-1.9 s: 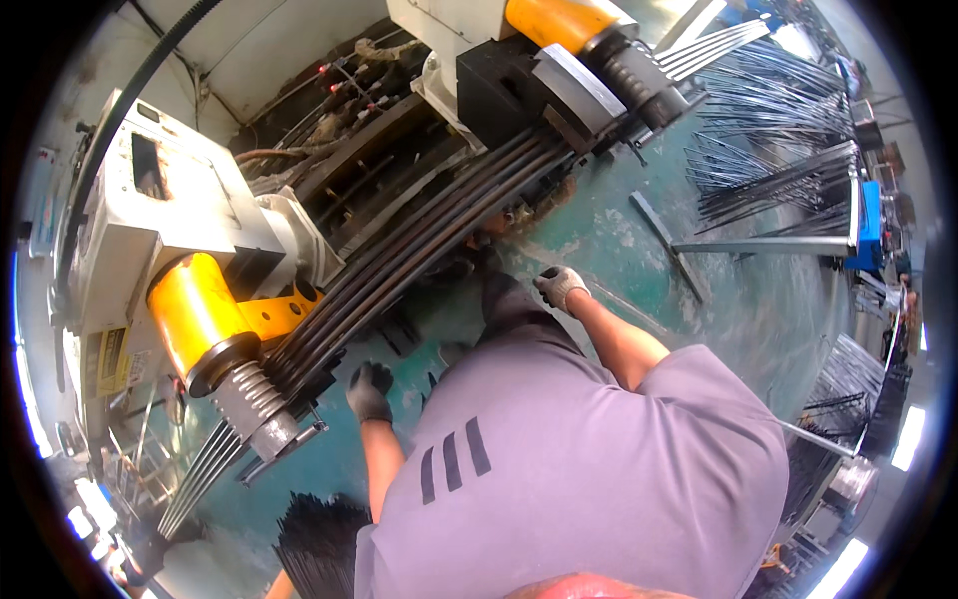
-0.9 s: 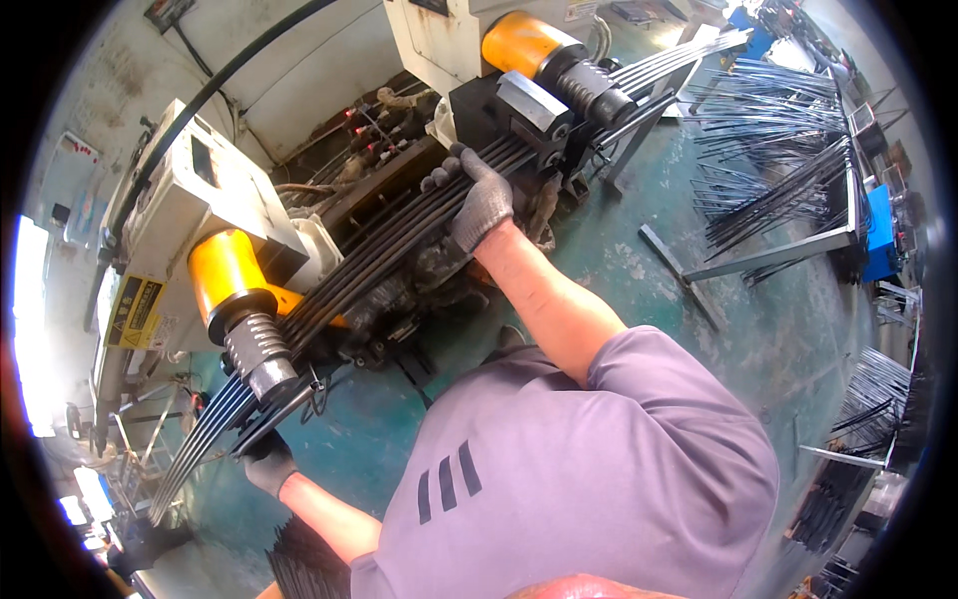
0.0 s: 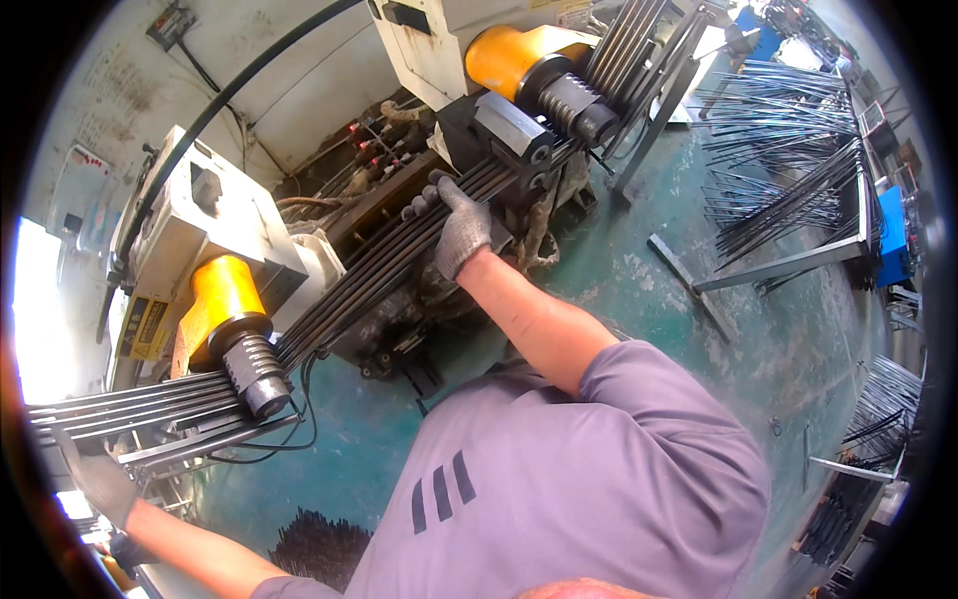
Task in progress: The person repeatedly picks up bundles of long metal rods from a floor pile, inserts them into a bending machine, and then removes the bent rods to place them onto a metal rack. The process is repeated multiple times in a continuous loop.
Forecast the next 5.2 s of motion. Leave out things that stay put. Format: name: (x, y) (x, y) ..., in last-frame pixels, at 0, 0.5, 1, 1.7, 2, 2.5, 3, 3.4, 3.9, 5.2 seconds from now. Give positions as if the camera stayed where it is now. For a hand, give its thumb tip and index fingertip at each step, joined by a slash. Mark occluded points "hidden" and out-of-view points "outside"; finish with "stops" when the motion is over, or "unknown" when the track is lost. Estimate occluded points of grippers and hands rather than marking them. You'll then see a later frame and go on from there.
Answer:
bundle of black metal rods: (389, 258) (389, 259) (387, 258) (387, 257) (388, 258) (390, 268) (398, 270) (397, 274) (516, 322) (865, 211)
left hand: (81, 444)/(62, 422) (54, 333)/(51, 309) (53, 332)/(56, 309) unknown
right hand: (443, 177)/(435, 176) (442, 177)/(433, 176) (443, 176)/(433, 176) (442, 178)/(435, 176) (443, 182)/(435, 182) (446, 194)/(440, 197) (434, 209)/(429, 208) (428, 220)/(432, 211) (555, 273)/(552, 269) (863, 214)/(864, 218)

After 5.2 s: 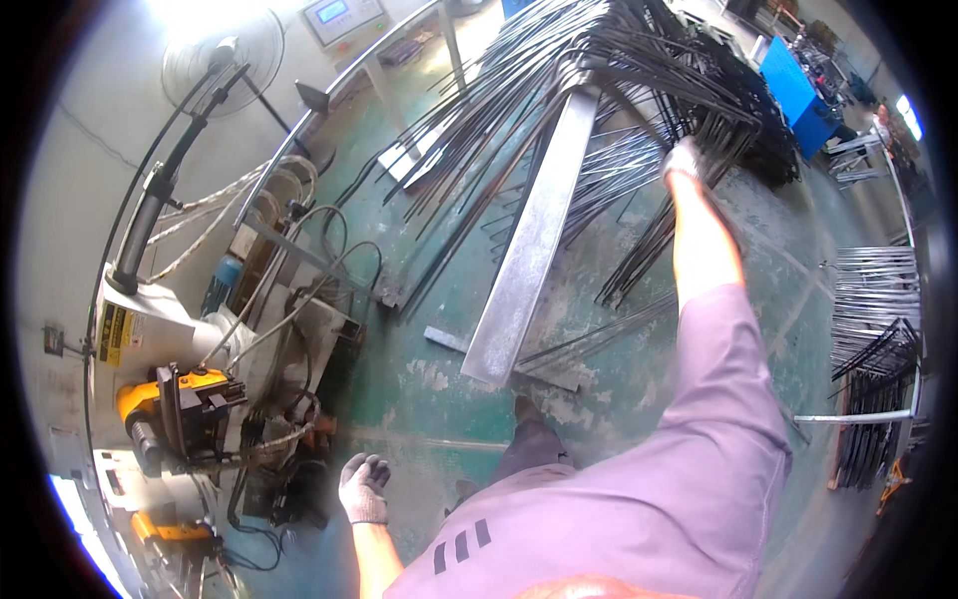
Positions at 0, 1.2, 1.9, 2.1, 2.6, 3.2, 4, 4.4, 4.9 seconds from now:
left hand: (365, 465)/(363, 456) outside outside outside outside outside outside outside outside
right hand: (677, 146)/(685, 147) (408, 470)/(412, 469) outside outside outside outside outside outside (273, 592)/(272, 590)

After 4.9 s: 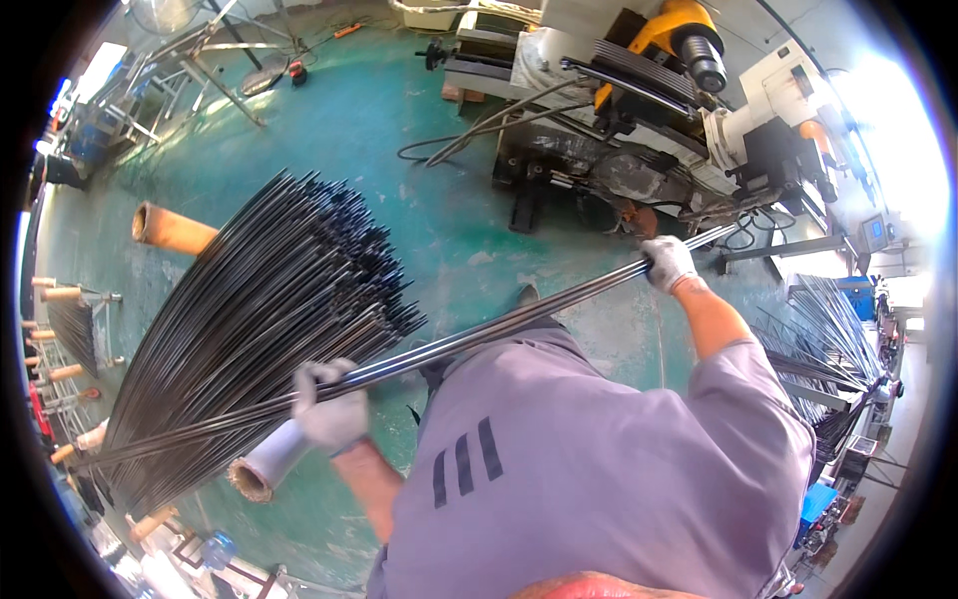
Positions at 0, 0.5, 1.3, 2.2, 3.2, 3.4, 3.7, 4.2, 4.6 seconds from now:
bundle of black metal rods: (434, 352) (518, 252) (588, 138) (634, 133) (595, 126) (598, 126) (605, 135) (613, 150) (654, 167)
left hand: (296, 367)/(305, 369) (319, 151)/(333, 137) (408, 18)/(414, 19) (479, 29)/(492, 33) (513, 34)/(517, 36) (533, 40)/(535, 42) (543, 44)/(552, 59) (494, 60)/(508, 74) (403, 102)/(423, 105)
right hand: (649, 262)/(650, 258) (719, 257)/(722, 252) (759, 182)/(753, 180) (773, 159)/(769, 157) (774, 166)/(769, 167) (778, 161)/(771, 161) (743, 142)/(736, 144) (771, 174)/(758, 170) (757, 197)/(740, 194)

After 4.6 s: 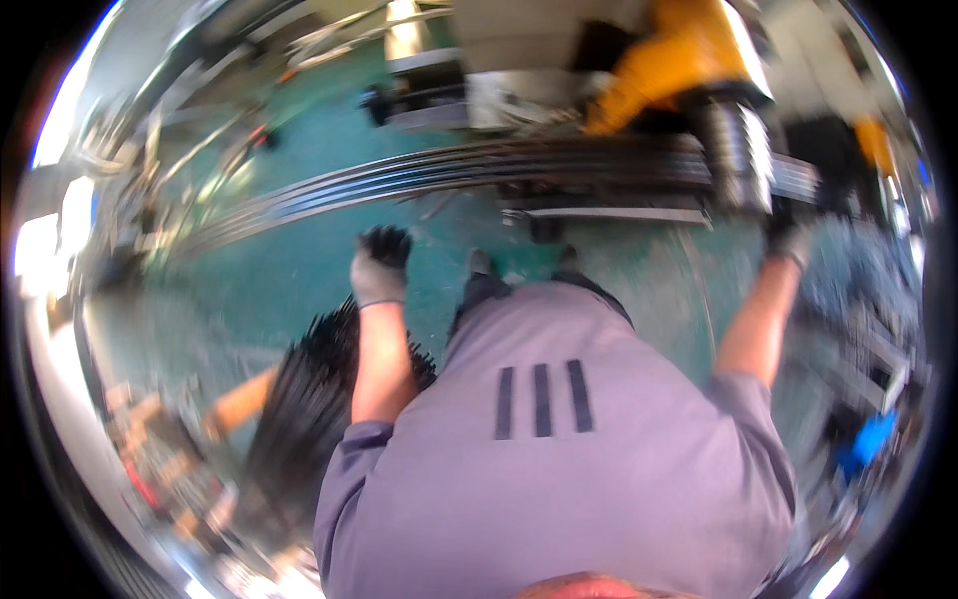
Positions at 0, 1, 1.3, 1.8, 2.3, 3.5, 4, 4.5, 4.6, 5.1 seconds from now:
bundle of black metal rods: (666, 162) (666, 162) (666, 162) (666, 162) (687, 104) (683, 114) (686, 117) (690, 92) (693, 81) (697, 89)
left hand: (358, 239)/(381, 230) (607, 235)/(601, 229) (615, 218)/(610, 216) (584, 247)/(582, 247) (500, 202)/(504, 199) unknown
right hand: (800, 216)/(780, 211) (724, 282)/(720, 291) (721, 278)/(714, 289) (784, 219)/(772, 211) (834, 155)/(829, 151) (833, 156)/(828, 153) (833, 154)/(829, 152) (823, 141)/(816, 140) (827, 137)/(819, 138) (831, 146)/(827, 146)

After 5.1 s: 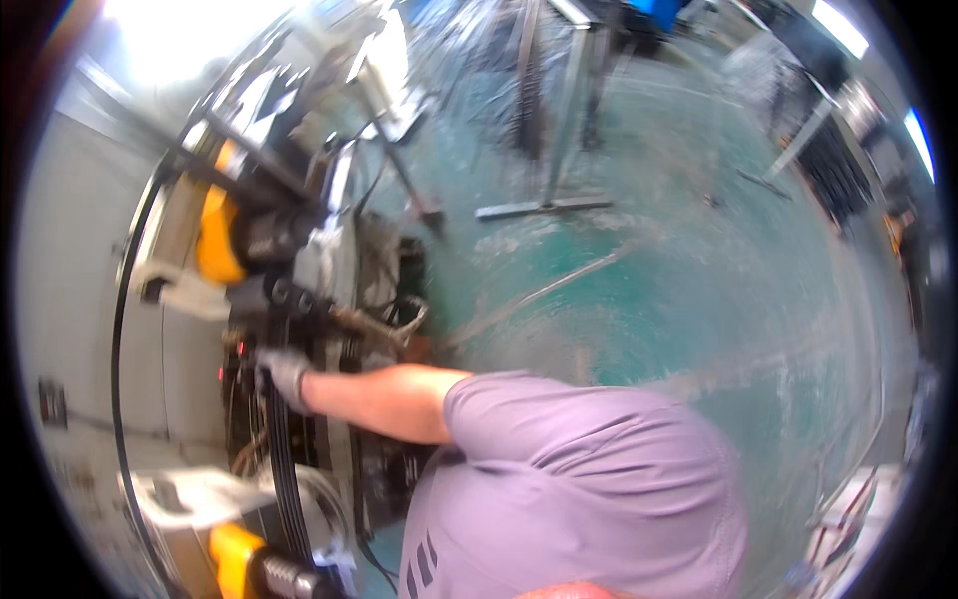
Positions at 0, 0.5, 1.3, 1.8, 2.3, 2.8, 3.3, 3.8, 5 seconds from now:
bundle of black metal rods: (283, 437) (295, 452) (300, 447) (307, 445) (399, 343) (584, 110) (613, 21) (603, 13) outside
stack of bent metal rods: (516, 67) (516, 67) (516, 67) (516, 67) (516, 67) (516, 67) (516, 67) (516, 67) outside
right hand: (255, 349)/(256, 367) (276, 348)/(274, 357) (282, 358)/(280, 359) (284, 369)/(279, 364) (380, 339)/(380, 328) (567, 98)/(569, 109) (595, 23)/(600, 28) (587, 21)/(588, 22) outside

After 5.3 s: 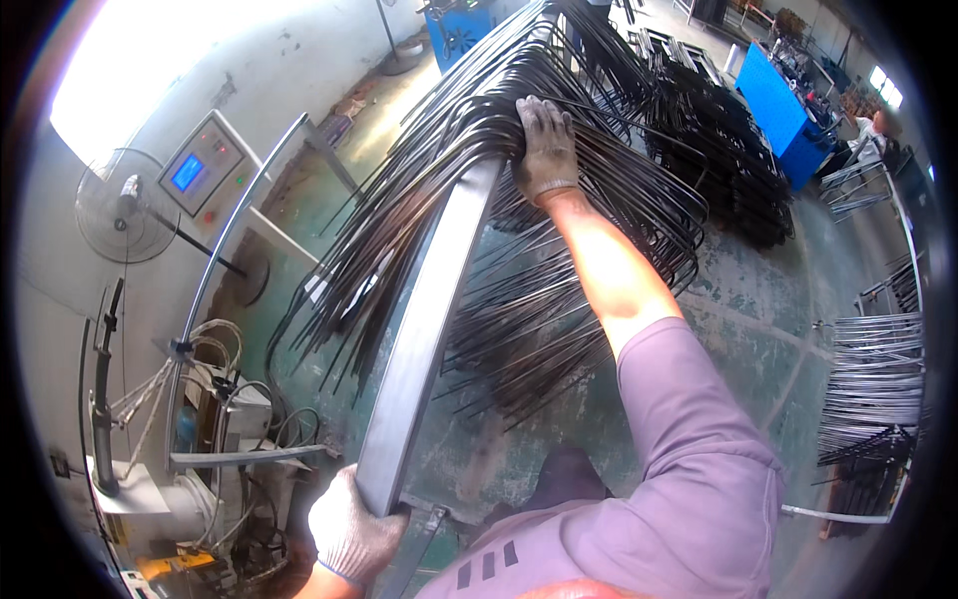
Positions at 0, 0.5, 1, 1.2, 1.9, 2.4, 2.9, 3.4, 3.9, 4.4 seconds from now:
bundle of black metal rods: (539, 150) (564, 56) hidden hidden hidden hidden hidden hidden hidden hidden
stack of bent metal rods: (531, 97) (559, 35) (552, 20) (552, 20) (552, 20) (552, 20) hidden hidden hidden hidden
left hand: (399, 510)/(360, 474) (430, 396)/(393, 373) (433, 360)/(396, 311) (409, 452)/(371, 407) outside outside outside outside unknown
right hand: (525, 148)/(522, 100) (551, 60)/(563, 32) (433, 183)/(447, 185) (441, 186)/(450, 193) (327, 517)/(328, 498) outside outside outside unknown

